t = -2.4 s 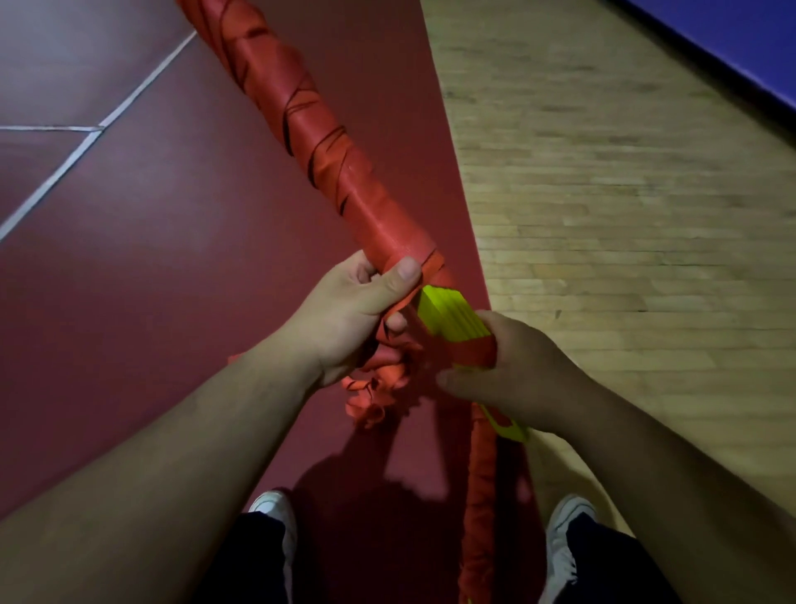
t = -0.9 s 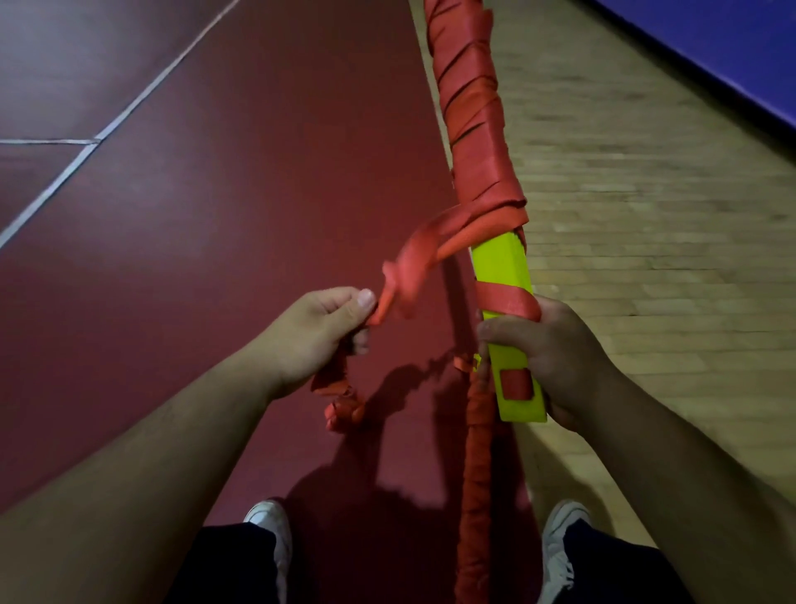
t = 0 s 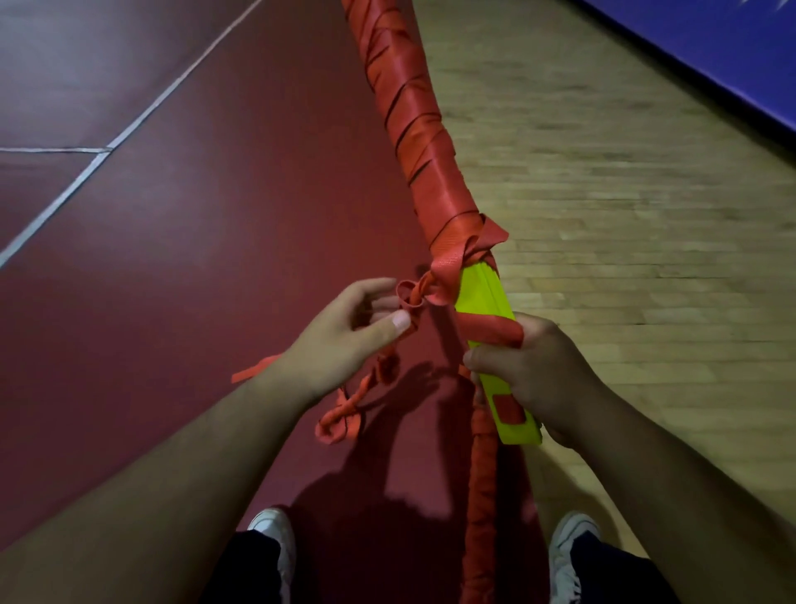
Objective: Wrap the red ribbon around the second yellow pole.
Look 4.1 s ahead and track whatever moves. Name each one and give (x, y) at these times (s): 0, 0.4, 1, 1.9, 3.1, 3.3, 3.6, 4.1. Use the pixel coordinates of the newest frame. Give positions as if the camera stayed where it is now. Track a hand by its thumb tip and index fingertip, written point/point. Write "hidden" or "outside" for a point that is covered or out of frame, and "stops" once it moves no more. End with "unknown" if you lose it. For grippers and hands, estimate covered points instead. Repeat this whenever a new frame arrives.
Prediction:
yellow slatted pole wrapped in red: (438, 187) (422, 196) (419, 191) (490, 170) hidden hidden hidden hidden
red ribbon: (408, 305) (389, 313) (353, 304) (346, 315) (298, 74) outside hidden (390, 112)
left hand: (414, 323)/(396, 293) (376, 311)/(399, 313) (360, 294)/(341, 293) (338, 333)/(316, 321) (222, 17)/(264, 42) outside unknown
right hand: (468, 362)/(467, 353) (465, 364)/(471, 356) (471, 365)/(478, 354) (501, 341)/(510, 336) unknown

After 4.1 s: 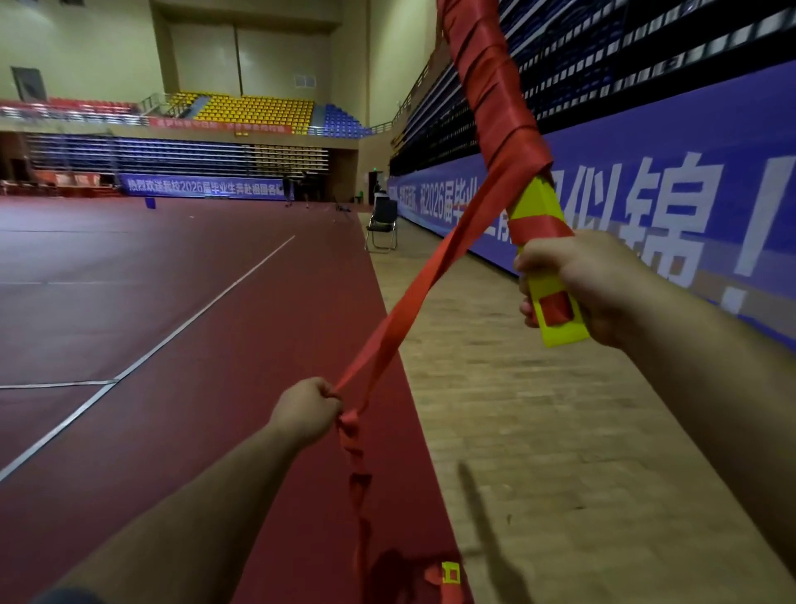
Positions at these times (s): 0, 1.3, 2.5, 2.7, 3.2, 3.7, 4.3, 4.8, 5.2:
yellow slatted pole wrapped in red: (506, 131) (416, 269) (387, 299) (396, 321) (403, 396) (397, 438) (350, 445) (343, 421) (340, 444)
red ribbon: (351, 399) (408, 419) (380, 428) (367, 423) (367, 484) (355, 502) (355, 552) (354, 515) (345, 549)
left hand: (333, 404)/(334, 412) (408, 417)/(402, 386) (369, 385)/(398, 421) (362, 395)/(383, 429) (369, 464)/(367, 497) (362, 491)/(366, 510) (357, 479)/(374, 508) (345, 448)/(371, 461) (357, 466)/(360, 475)
right hand: (510, 268)/(517, 265) (435, 329)/(440, 346) (427, 348)/(427, 375) (431, 387)/(435, 403) (421, 466)/(424, 474) (403, 488)/(388, 494) (383, 496)/(359, 535) (384, 486)/(353, 530) (381, 535)/(382, 525)

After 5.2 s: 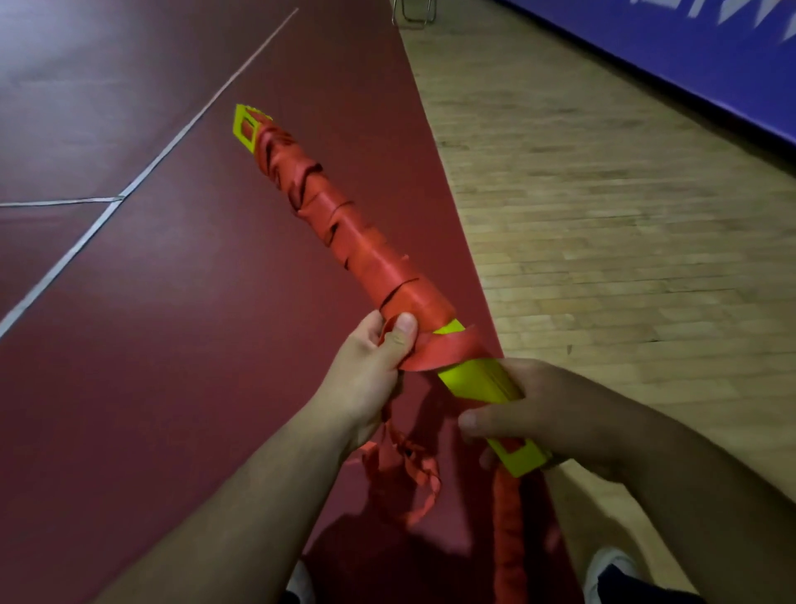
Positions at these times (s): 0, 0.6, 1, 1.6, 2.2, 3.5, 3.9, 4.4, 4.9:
yellow slatted pole wrapped in red: (379, 274) (455, 235) (444, 274) (439, 286) (414, 288) (390, 298) (350, 256) (397, 248) (381, 279)
red ribbon: (398, 430) (408, 382) (399, 385) (396, 399) (406, 431) (404, 430) (402, 441) (405, 440) (391, 429)
left hand: (411, 309)/(416, 324) (428, 315)/(422, 325) (434, 354)/(439, 348) (413, 319)/(413, 321) (431, 336)/(462, 338) (429, 331)/(437, 345) (445, 335)/(439, 342) (442, 317)/(429, 350) (432, 351)/(449, 339)
right hand: (460, 422)/(457, 401) (460, 375)/(473, 384) (462, 389)/(474, 397) (457, 392)/(469, 400) (478, 406)/(434, 417) (495, 424)/(450, 427) (466, 418)/(475, 383) (470, 443)/(437, 425) (483, 456)/(449, 431)

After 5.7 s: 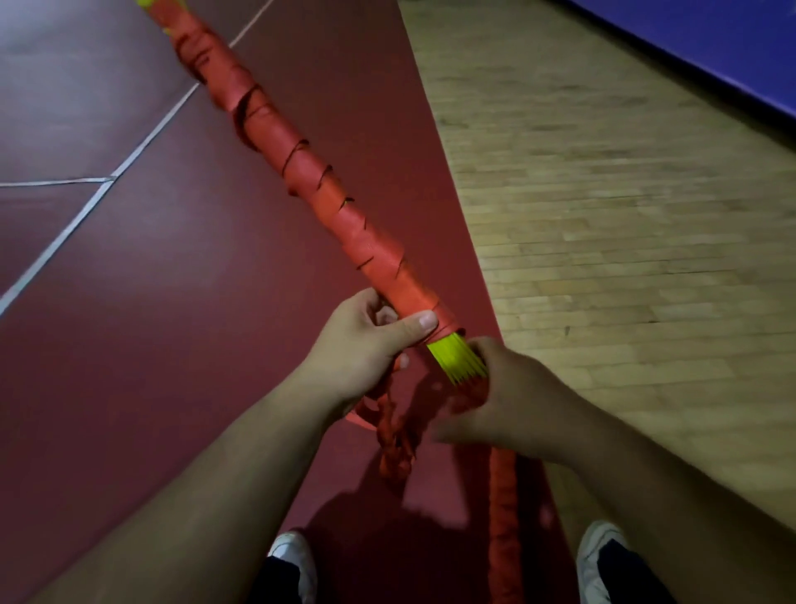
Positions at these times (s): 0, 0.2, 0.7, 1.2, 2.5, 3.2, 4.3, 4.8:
yellow slatted pole wrapped in red: (342, 218) (344, 196) (399, 234) (560, 305) (614, 289) (580, 344) (588, 324) (584, 319)
red ribbon: (388, 411) (380, 395) (378, 426) (459, 445) (392, 416) (391, 335) (450, 475) (467, 456)
left hand: (433, 316)/(415, 318) (424, 317)/(415, 305) (443, 360)/(414, 369) (470, 474)/(473, 435) (354, 401)/(378, 396) (368, 307)/(380, 303) (486, 502)/(473, 474) (510, 477)/(476, 466)
right hand: (429, 424)/(448, 361) (454, 394)/(455, 370) (475, 297)/(482, 270) (510, 309)/(543, 300) (565, 312)/(581, 293) (563, 325)/(547, 314) (573, 311)/(561, 308) (534, 288)/(540, 315)

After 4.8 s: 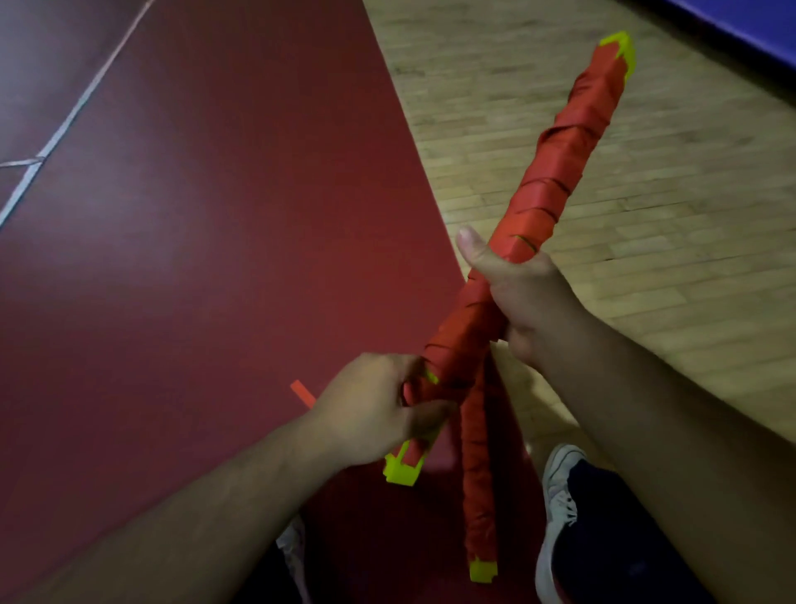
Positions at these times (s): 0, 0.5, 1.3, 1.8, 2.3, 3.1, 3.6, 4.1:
yellow slatted pole wrapped in red: (512, 249) (534, 232) (532, 234) (527, 229) (484, 245) (493, 250) (515, 236) (467, 257)
red ribbon: (413, 392) (361, 380) (308, 332) (267, 263) (380, 408) (399, 442) (373, 436) (392, 437)
left hand: (453, 405)/(423, 400) (365, 392)/(362, 384) (284, 332)/(274, 348) (240, 249)/(255, 242) (402, 389)/(408, 375) (475, 369)/(456, 386) (423, 415)/(436, 360) (448, 412)/(428, 390)
right hand: (459, 221)/(479, 253) (490, 244)/(499, 238) (489, 269)/(507, 249) (481, 261)/(496, 247) (446, 274)/(457, 257) (482, 230)/(457, 240) (479, 252)/(485, 242) (442, 231)/(442, 263)

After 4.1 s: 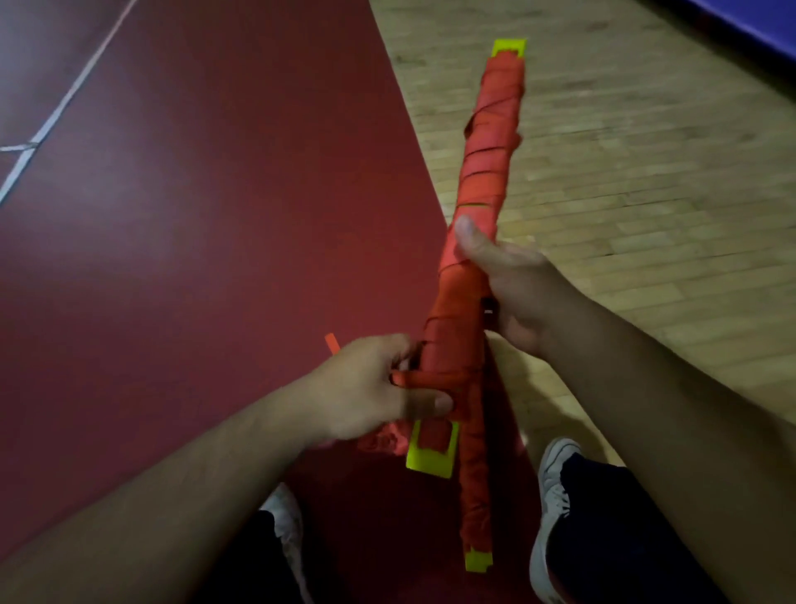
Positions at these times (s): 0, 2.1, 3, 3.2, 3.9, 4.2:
yellow slatted pole wrapped in red: (470, 249) (461, 283) (442, 283) (406, 288) (431, 284) (427, 268)
red ribbon: (392, 430) (395, 489) (387, 469) (337, 438) (328, 345) (316, 305)
left hand: (448, 405)/(428, 383) (492, 357)/(492, 385) (457, 377)/(467, 362) (416, 363)/(421, 354) (329, 252)/(345, 276) (317, 212)/(322, 246)
right hand: (445, 222)/(444, 255) (471, 204)/(430, 253) (469, 247)/(469, 233) (451, 315)/(443, 219) (421, 336)/(429, 322) (415, 318)/(428, 311)

